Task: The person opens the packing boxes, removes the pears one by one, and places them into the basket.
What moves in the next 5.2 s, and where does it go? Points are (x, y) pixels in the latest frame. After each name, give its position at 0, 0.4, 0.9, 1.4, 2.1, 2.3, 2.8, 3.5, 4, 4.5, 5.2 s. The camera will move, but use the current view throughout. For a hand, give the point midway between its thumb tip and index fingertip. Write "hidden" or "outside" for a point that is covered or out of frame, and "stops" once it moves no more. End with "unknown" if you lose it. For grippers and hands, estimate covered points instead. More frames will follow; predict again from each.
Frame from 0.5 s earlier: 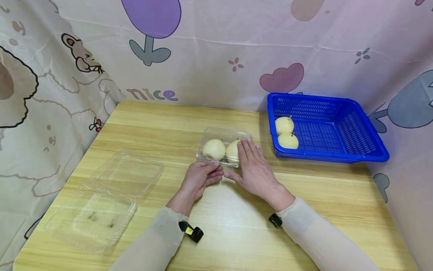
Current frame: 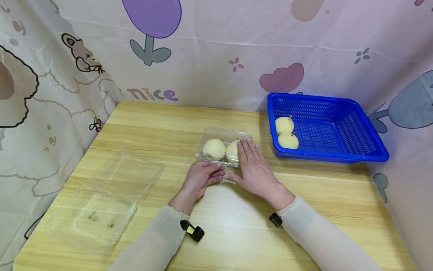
clear plastic clamshell box: (225, 148) (222, 147) (219, 146) stops

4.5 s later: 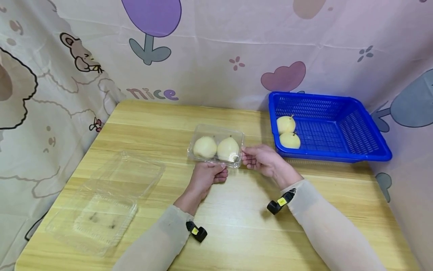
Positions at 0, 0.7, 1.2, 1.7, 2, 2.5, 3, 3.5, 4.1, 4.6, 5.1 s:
right hand: (238, 152) (237, 152) (237, 152) (237, 152) (237, 152) (237, 152) (238, 151) (238, 146) (238, 144) (241, 132) (246, 127)

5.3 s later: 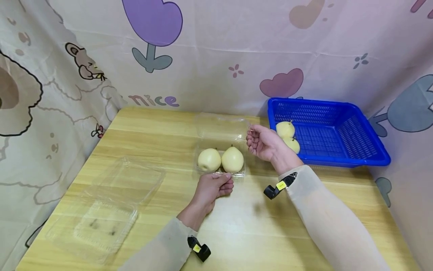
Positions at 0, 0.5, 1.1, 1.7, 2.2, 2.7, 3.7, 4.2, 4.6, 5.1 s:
left hand: (228, 178) (228, 179) (228, 179) (228, 179) (228, 178) (225, 182) (196, 162) (199, 157) (201, 157) unknown
right hand: (245, 130) (246, 126) (247, 125) (246, 125) (243, 128) (241, 132) (241, 134) (240, 135) (238, 136) (234, 142)

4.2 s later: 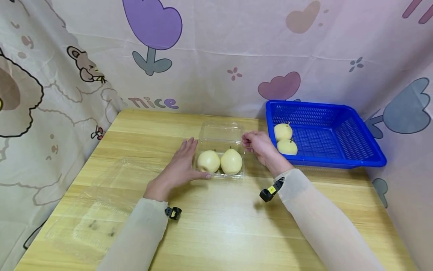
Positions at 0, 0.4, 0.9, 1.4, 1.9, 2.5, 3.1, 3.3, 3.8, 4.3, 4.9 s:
pale yellow pear: (231, 162) (231, 162) (231, 162) (231, 162) (231, 162) (231, 162) (231, 160) (231, 160) (231, 159) (231, 158) (235, 150)
right hand: (239, 136) (237, 138) (232, 143) (228, 149) (225, 157) (224, 159) (224, 159) (224, 159) (226, 157) (226, 159) (232, 152)

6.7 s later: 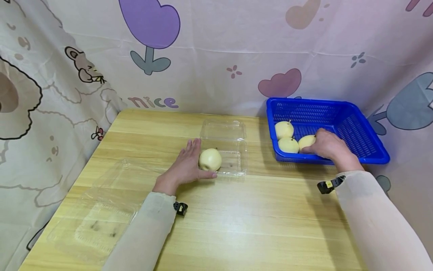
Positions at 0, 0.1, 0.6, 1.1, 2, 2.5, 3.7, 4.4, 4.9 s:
right hand: (308, 144) (308, 145) (310, 147) (308, 150) (279, 122) (225, 142) (210, 157) stops

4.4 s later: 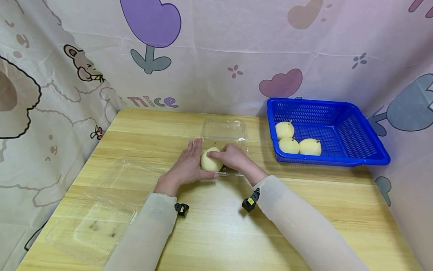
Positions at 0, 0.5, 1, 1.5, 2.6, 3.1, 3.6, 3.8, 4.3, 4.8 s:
pale yellow pear: (212, 159) (213, 158) (213, 157) (213, 155) (213, 154) (217, 150) (231, 141) (244, 133) (296, 112) (309, 122)
right hand: (209, 160) (208, 159) (208, 157) (209, 155) (210, 156) (215, 152) (229, 144) (242, 137) (294, 114) (312, 120)

